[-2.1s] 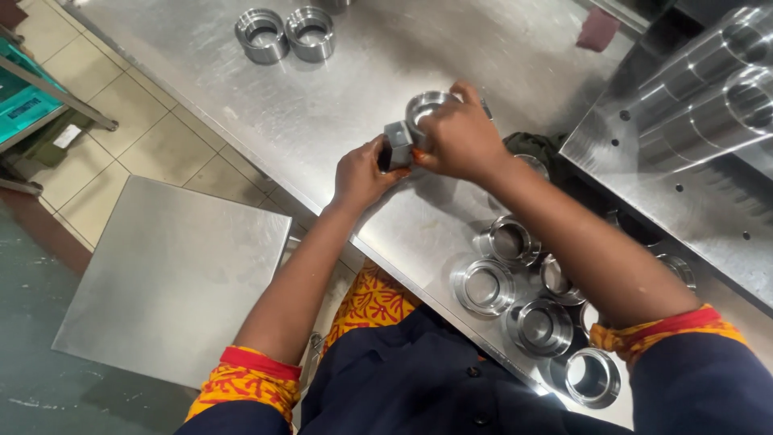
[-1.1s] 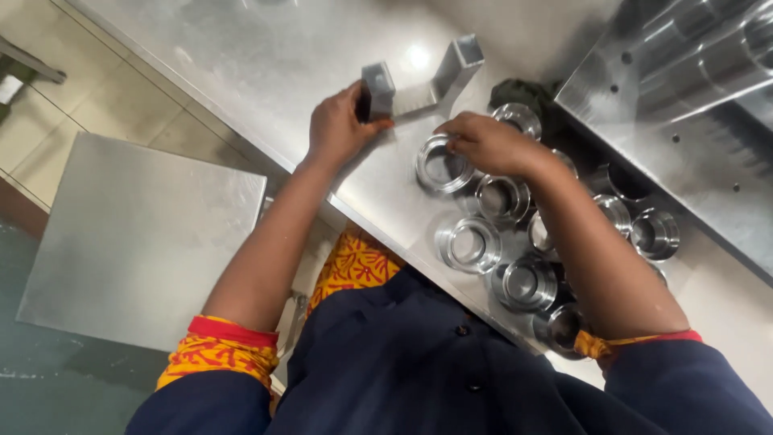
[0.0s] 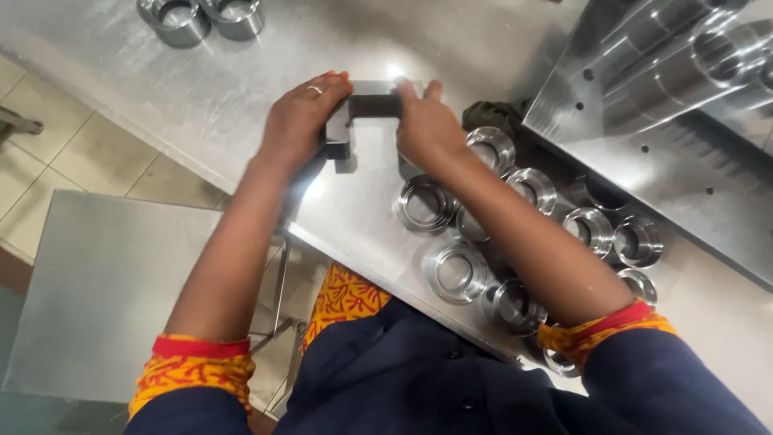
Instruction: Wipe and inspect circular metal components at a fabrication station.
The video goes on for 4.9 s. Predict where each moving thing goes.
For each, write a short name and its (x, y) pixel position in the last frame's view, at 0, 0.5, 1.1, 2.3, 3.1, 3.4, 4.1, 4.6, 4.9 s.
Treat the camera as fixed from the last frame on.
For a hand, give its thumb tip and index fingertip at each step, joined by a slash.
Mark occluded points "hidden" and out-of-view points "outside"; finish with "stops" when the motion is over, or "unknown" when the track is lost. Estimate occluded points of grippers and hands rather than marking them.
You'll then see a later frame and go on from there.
U-shaped metal gauge: (372, 99) (366, 58) (378, 68) (368, 65) (394, 58) stops
shiny steel ring: (237, 13) (237, 13) (237, 13) (237, 13) (237, 13) (255, 41) (404, 108) (394, 91) (392, 98)
shiny steel ring: (176, 18) (176, 18) (176, 18) (176, 18) (176, 18) (176, 18) (176, 18) (176, 18) (207, 15)
olive green cloth: (493, 116) (483, 125) (406, 98) (393, 134) (519, 36) stops
left hand: (325, 113)/(346, 88) (352, 143)/(313, 47) (348, 142)/(338, 57) (355, 143)/(339, 78) (294, 69)/(249, 23) (272, 93)/(245, 61) (384, 145)/(381, 105) (283, 98)/(234, 66) (255, 65)/(196, 15)
right hand: (402, 129)/(402, 78) (498, 106)/(496, 103) (353, 110)/(359, 104) (390, 114)/(381, 98) (511, 131)/(523, 91) (507, 126)/(518, 94) (404, 155)/(396, 122) (358, 138)/(381, 110) (360, 140)/(383, 117)

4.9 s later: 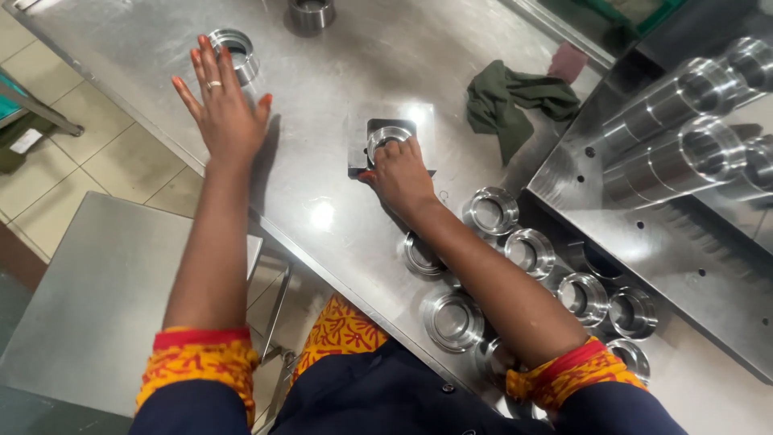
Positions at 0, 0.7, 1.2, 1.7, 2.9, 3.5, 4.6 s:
U-shaped metal gauge: (390, 114) (390, 114) (390, 114) (390, 114) (396, 101) (313, 17) hidden
shiny steel ring: (389, 145) (454, 211) (456, 219) (462, 219) stops
shiny steel ring: (232, 56) (351, 184) (394, 174) (402, 144) (395, 230) (401, 227) (401, 227)
left hand: (270, 101)/(223, 55) (365, 244)/(356, 194) (400, 231)/(409, 182) (421, 181)/(401, 143) (380, 252)/(374, 240) (383, 243)/(373, 227) (508, 323)/(482, 289)
right hand: (359, 177)/(384, 158) (425, 261)/(446, 223) (430, 267)/(450, 231) (433, 266)/(447, 232) (408, 171)/(435, 151) (396, 191)/(398, 162) outside

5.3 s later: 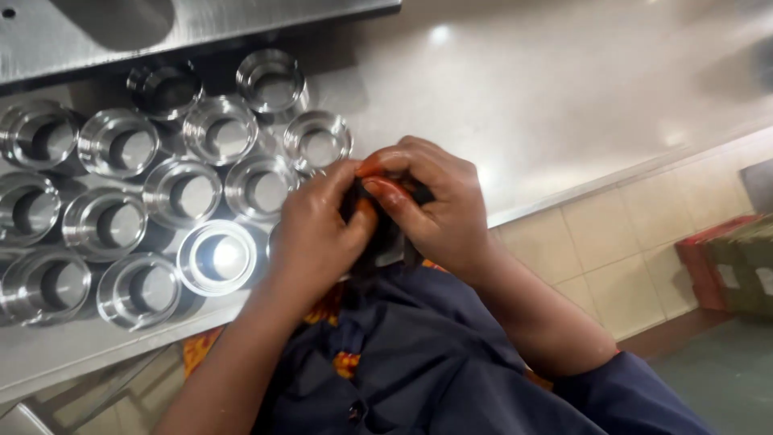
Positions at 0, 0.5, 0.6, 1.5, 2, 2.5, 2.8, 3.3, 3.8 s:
dark gray cloth: (386, 215) (351, 214) (369, 216) (566, 236) (310, 190) (303, 219) (357, 209) (380, 218) (361, 184)
shiny steel ring: (318, 143) (318, 143) (318, 143) (334, 164) (335, 252) (336, 260) (293, 234) (298, 246) (341, 219)
left hand: (369, 205)/(366, 164) (310, 225)/(296, 185) (297, 221)/(295, 180) (350, 208)/(331, 176) (327, 290)/(326, 276) (322, 312)/(318, 281) (285, 297)/(280, 202) (223, 257)/(283, 200) (253, 201)/(305, 177)
right hand: (379, 177)/(376, 162) (366, 192)/(367, 195) (380, 182)/(379, 188) (495, 237)/(523, 175) (287, 247)/(288, 208) (277, 266)/(274, 227) (316, 227)/(319, 206) (337, 264)/(341, 226) (319, 263)/(327, 206)

